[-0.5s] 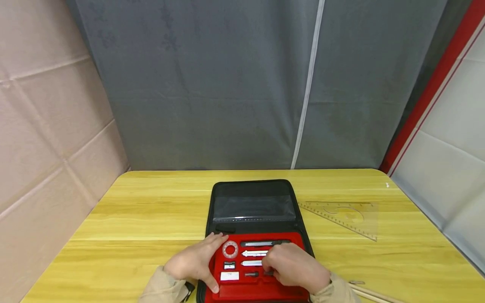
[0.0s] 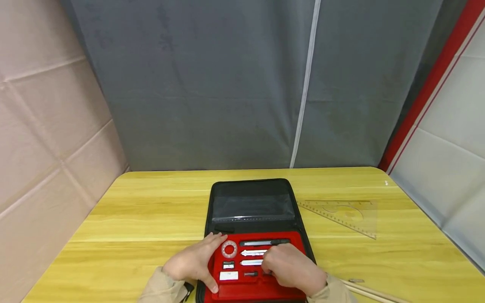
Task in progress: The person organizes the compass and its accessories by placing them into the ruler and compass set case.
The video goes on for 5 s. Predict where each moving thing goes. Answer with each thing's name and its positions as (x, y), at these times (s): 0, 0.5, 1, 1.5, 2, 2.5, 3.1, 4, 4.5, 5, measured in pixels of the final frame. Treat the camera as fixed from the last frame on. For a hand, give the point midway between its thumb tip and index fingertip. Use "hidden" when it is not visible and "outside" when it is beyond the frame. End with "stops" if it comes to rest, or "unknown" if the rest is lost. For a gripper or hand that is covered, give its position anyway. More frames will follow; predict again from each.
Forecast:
right hand: (267, 280) (267, 279) (265, 280) (270, 278) (269, 278) (267, 279) (270, 282) (273, 279) (276, 277) (312, 266)

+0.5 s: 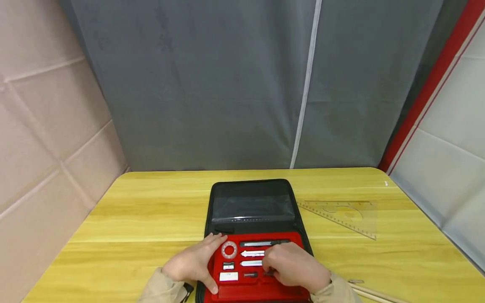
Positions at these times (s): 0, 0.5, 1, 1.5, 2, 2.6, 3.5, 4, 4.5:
right hand: (267, 280) (265, 281) (270, 278) (269, 279) (267, 280) (270, 283) (273, 280) (276, 278) (312, 267)

